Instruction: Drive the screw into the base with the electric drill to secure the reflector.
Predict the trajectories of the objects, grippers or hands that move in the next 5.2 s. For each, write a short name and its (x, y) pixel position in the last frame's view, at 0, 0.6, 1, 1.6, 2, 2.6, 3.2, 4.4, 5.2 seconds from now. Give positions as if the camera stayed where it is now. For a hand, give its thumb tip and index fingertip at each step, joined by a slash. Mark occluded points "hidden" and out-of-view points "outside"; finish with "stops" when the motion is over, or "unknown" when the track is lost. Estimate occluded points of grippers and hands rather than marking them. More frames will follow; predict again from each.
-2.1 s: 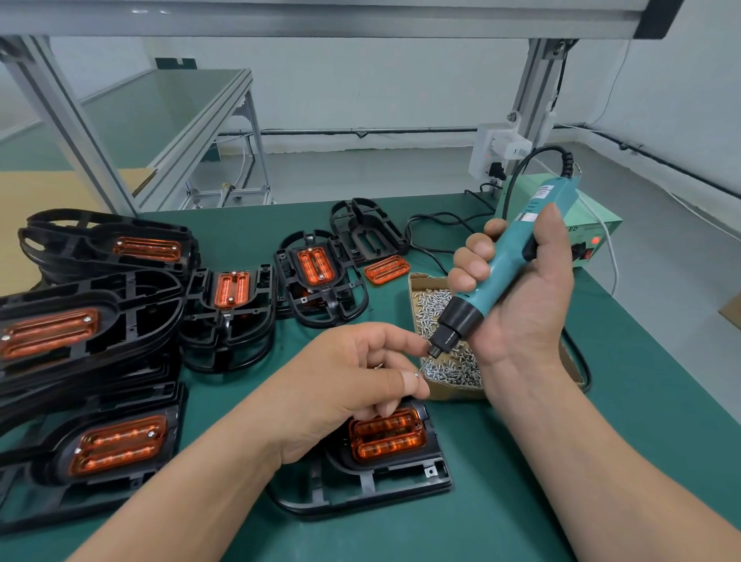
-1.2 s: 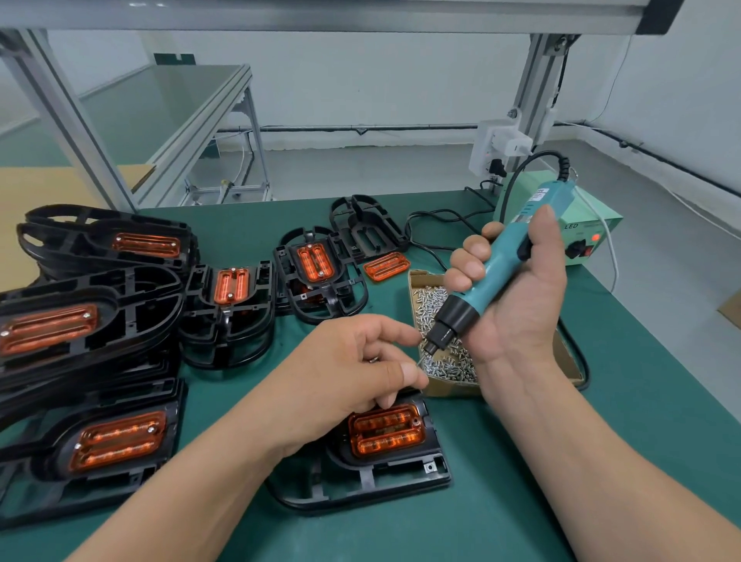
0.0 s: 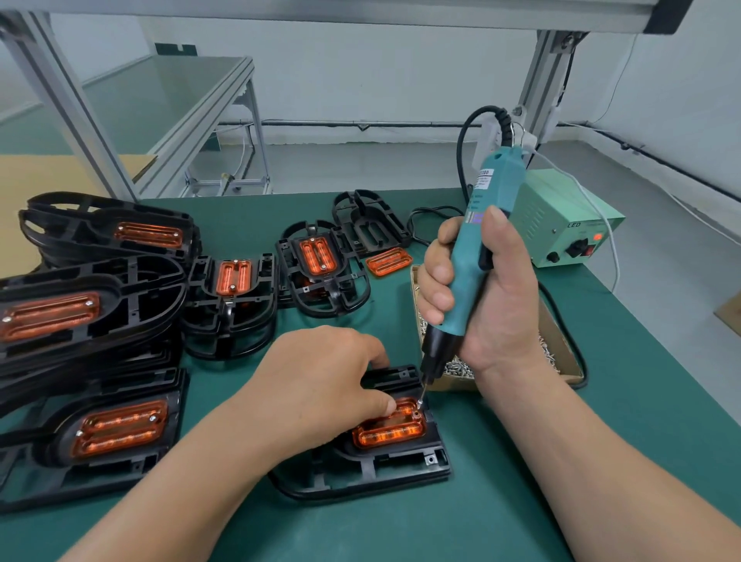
teal electric screwdriver: (472, 255) (467, 256) (463, 256) (458, 255) (452, 256) (456, 256) (495, 237) (474, 258) (471, 259)
left hand: (402, 397)/(388, 354) (399, 394)/(381, 360) (400, 393)/(383, 356) (400, 393)/(386, 349) (399, 394)/(383, 358) (401, 395)/(383, 359) (398, 395)/(374, 373) (371, 334)/(398, 323) (388, 320)/(392, 335)
right hand: (481, 213)/(438, 239) (464, 229)/(421, 249) (455, 237)/(414, 258) (446, 254)/(409, 269) (424, 265)/(402, 282) (432, 257)/(406, 268) (499, 215)/(443, 236) (489, 208)/(443, 237) (487, 210)/(442, 239)

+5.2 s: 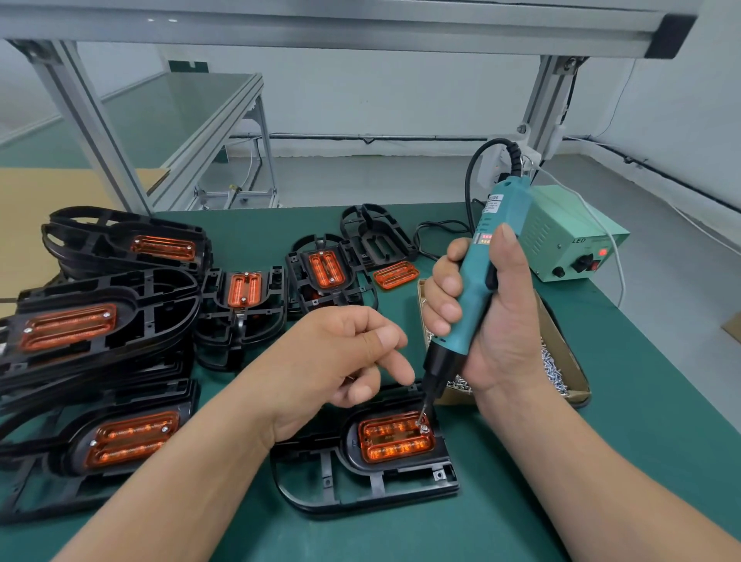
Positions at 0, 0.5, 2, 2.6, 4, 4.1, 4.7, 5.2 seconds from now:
teal electric screwdriver: (479, 276) (485, 283) (517, 277) (517, 274) (511, 272) (511, 273) (511, 275) (516, 272)
small silver screw: hidden hidden (416, 379) (417, 378) (409, 355) stops
left hand: (397, 334)/(400, 349) (402, 375)/(414, 362) (414, 380)/(417, 362) (416, 383)/(419, 364) (398, 360)/(399, 343) (395, 354)/(396, 339) (404, 359)/(402, 342) (402, 359)/(401, 364)
right hand: (495, 228)/(450, 255) (510, 228)/(465, 250) (556, 226)/(509, 248) (557, 225)/(508, 247) (548, 226)/(508, 249) (550, 224)/(510, 249) (548, 228)/(508, 252) (556, 225)/(517, 250)

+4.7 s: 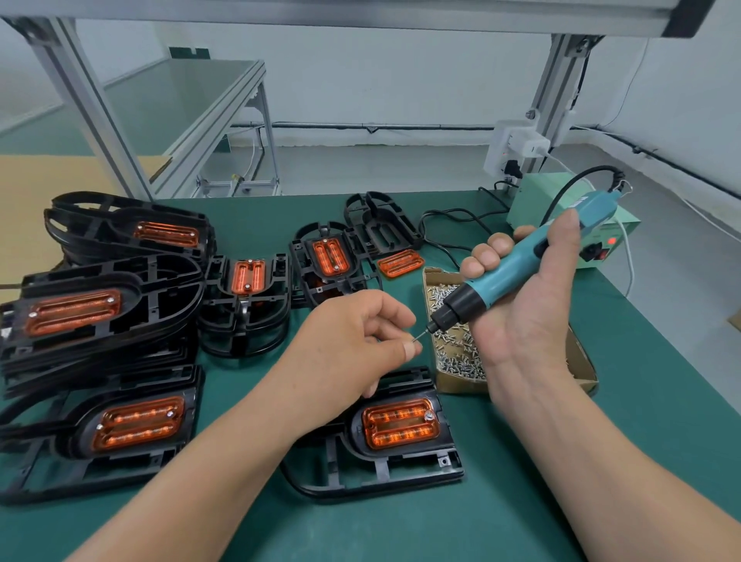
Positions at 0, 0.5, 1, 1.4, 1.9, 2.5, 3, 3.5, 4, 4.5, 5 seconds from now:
teal electric screwdriver: (519, 262) (525, 259) (519, 260) (515, 262) (467, 268) (447, 269) (438, 269) (408, 271) (392, 273) (383, 277) (390, 278)
small silver screw: (416, 340) (414, 340) (414, 346) (409, 350) (382, 404) (374, 422) (373, 423) (369, 426) hidden hidden hidden
left hand: (409, 346)/(408, 329) (407, 346)/(406, 351) (412, 354)/(403, 364) (410, 363)/(406, 346) (364, 388)/(360, 370) (367, 389)/(361, 376) (370, 392)/(361, 378) (363, 393)/(354, 389) (358, 385)/(349, 383) (353, 383)/(352, 388) (352, 383)/(347, 382)
right hand: (558, 213)/(517, 238) (567, 211)/(526, 236) (557, 212)/(516, 237) (554, 213)/(512, 239) (478, 224)/(442, 248) (445, 243)/(414, 258) (422, 255)/(396, 265) (373, 287)/(354, 276) (349, 296)/(337, 285) (336, 307)/(331, 293) (335, 314)/(329, 297)

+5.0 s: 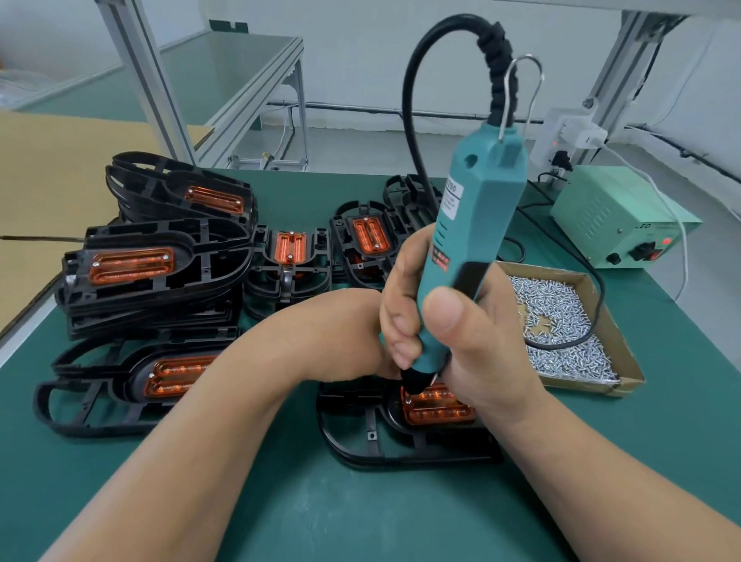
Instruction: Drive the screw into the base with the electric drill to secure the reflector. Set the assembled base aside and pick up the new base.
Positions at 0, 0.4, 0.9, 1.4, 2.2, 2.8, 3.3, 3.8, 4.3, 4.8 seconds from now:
teal electric screwdriver: (462, 249) (469, 255) (525, 222) (570, 236) (603, 250) (588, 251) (581, 252) (582, 250) (601, 250) (611, 250)
black plastic base with screwed-on orange reflector: (408, 417) (408, 417) (408, 417) (409, 412) (422, 306) (397, 224) (380, 231) (408, 234) stops
left hand: (392, 359)/(391, 355) (395, 358)/(392, 357) (410, 369)/(398, 360) (418, 370)/(403, 360) (395, 281)/(378, 286) (371, 207)/(347, 216) (344, 223)/(332, 224) (391, 213)/(415, 200) (488, 279)/(529, 266) (496, 260)/(529, 264)
right hand: (408, 279)/(391, 266) (418, 279)/(393, 263) (479, 238)/(428, 223) (590, 196)/(551, 205) (638, 206)/(604, 214) (614, 205)/(582, 215) (605, 205)/(575, 216) (609, 204)/(577, 215) (635, 203)/(601, 212) (644, 205)/(611, 212)

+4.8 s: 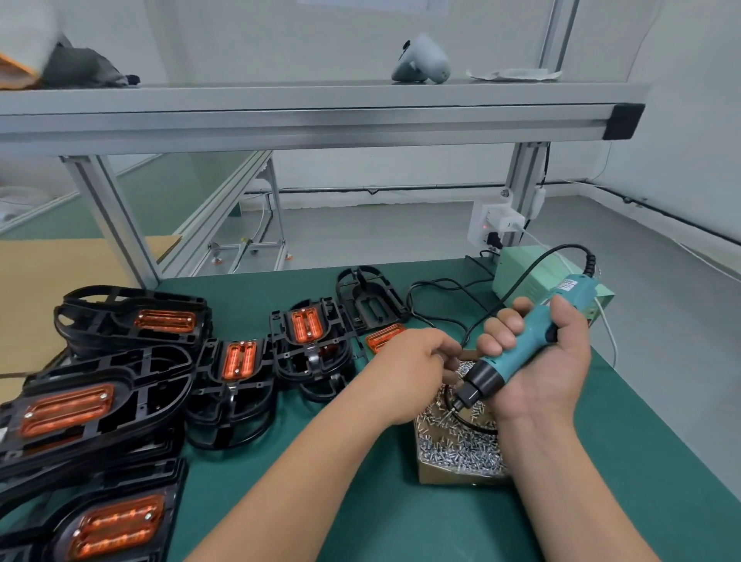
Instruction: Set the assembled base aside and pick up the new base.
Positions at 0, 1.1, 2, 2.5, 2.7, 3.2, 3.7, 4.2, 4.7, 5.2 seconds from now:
teal electric screwdriver: (527, 341) (519, 340) (512, 343) (511, 343) (510, 343) (513, 341) stops
black plastic base: (372, 299) (385, 301) (380, 304) (378, 302) (378, 299) (379, 276) (381, 300) (381, 477) (348, 538) (354, 552)
left hand: (433, 353)/(464, 354) (354, 295)/(361, 301) (344, 289)/(354, 293) (342, 283)/(350, 286) (339, 280)/(348, 282) (341, 256)/(343, 245) (342, 288)/(346, 250) (345, 434)/(344, 407) (334, 478)/(319, 452) (357, 490)/(355, 440)
right hand: (545, 298)/(519, 306) (534, 298)/(505, 306) (529, 298)/(501, 307) (528, 298)/(499, 306) (527, 299)/(498, 307) (527, 298)/(500, 306) (533, 296)/(504, 305) stops

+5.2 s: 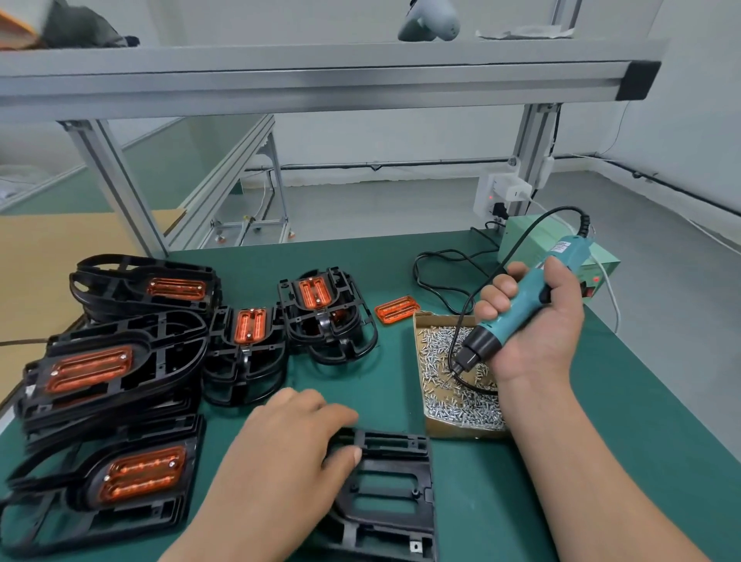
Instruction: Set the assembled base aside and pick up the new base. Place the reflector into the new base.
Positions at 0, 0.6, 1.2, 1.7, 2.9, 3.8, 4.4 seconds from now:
orange reflector: (397, 309) (397, 309) (409, 303) (420, 297) (385, 467) (395, 485) (395, 488)
left hand: (367, 440)/(364, 398) (393, 295)/(389, 288) (394, 293)/(400, 300) (390, 291)/(395, 295) (397, 479)/(409, 445) (397, 487)/(404, 472) (394, 488)/(378, 480)

